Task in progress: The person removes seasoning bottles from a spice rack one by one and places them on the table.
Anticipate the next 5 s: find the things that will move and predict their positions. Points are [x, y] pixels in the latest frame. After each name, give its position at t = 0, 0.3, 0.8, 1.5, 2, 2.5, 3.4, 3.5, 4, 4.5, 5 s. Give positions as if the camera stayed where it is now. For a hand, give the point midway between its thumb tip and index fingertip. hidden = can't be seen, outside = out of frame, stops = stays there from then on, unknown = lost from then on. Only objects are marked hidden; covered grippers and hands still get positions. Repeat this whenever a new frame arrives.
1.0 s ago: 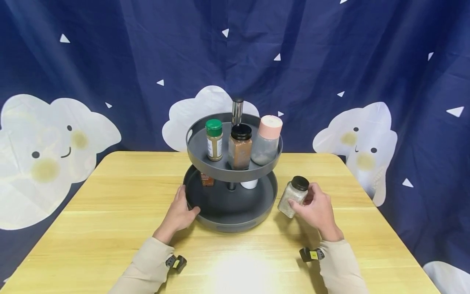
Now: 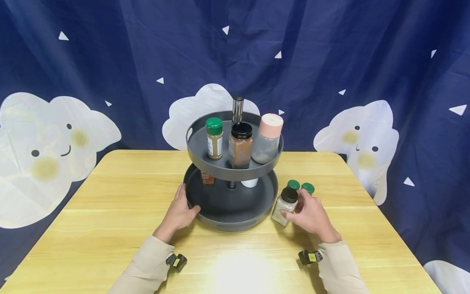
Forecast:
right hand: [287, 207] [283, 206] [283, 203] [303, 192] [277, 194] [256, 204] [242, 224] stops

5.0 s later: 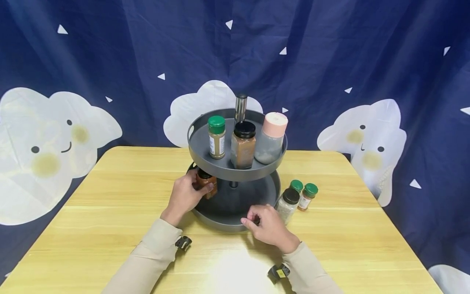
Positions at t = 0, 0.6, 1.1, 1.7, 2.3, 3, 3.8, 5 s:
black-lidded jar of red spice: [207, 184] [204, 180] [199, 179] [194, 177] [186, 176] [176, 177] [168, 180] [169, 186]
left hand: [205, 181] [202, 178] [196, 175] [191, 173] [181, 172] [171, 173] [162, 177] [164, 182]

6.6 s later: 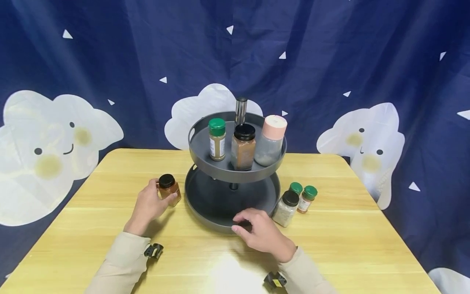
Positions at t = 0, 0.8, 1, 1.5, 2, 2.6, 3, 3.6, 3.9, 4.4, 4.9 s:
left hand: [164, 187] [170, 177] [181, 179] [188, 181] [192, 182] [195, 184] [202, 184] [209, 186] stops

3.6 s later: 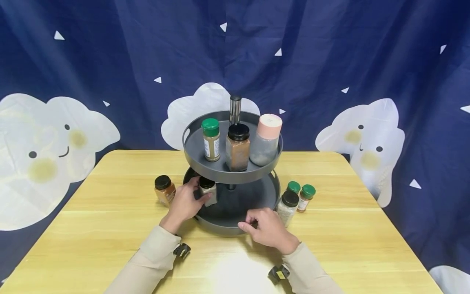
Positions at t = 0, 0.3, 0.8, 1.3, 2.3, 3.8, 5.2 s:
black-lidded jar of gray-beige spice: [209, 192] [208, 192] [208, 192] [208, 191] [201, 187] [186, 186] [170, 193]
left hand: [205, 186] [205, 187] [205, 187] [206, 188] [199, 185] [182, 185] [166, 191]

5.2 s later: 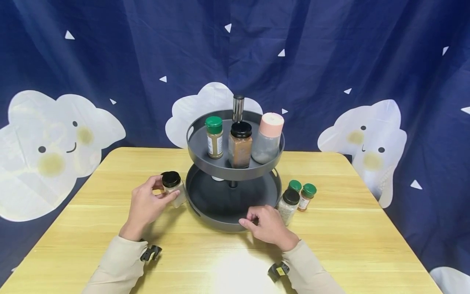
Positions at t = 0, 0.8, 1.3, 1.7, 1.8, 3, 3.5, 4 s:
black-lidded jar of gray-beige spice: [174, 189] [172, 197] stops
right hand: [243, 225] [244, 225] [243, 225] [243, 225] [243, 225] [244, 224] [236, 222] [235, 220]

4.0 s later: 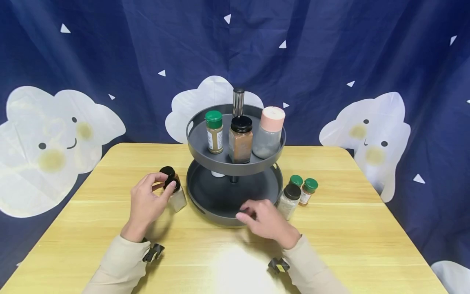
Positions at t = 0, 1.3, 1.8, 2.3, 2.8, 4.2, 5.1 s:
white seasoning bottle with pale cap: [218, 174] [218, 184] [218, 183] [218, 184] [217, 185] [217, 186] [211, 185]
left hand: [168, 182] [211, 176] [214, 178] [214, 178] [214, 179] [214, 181] [208, 179]
right hand: [236, 216] [244, 223] stops

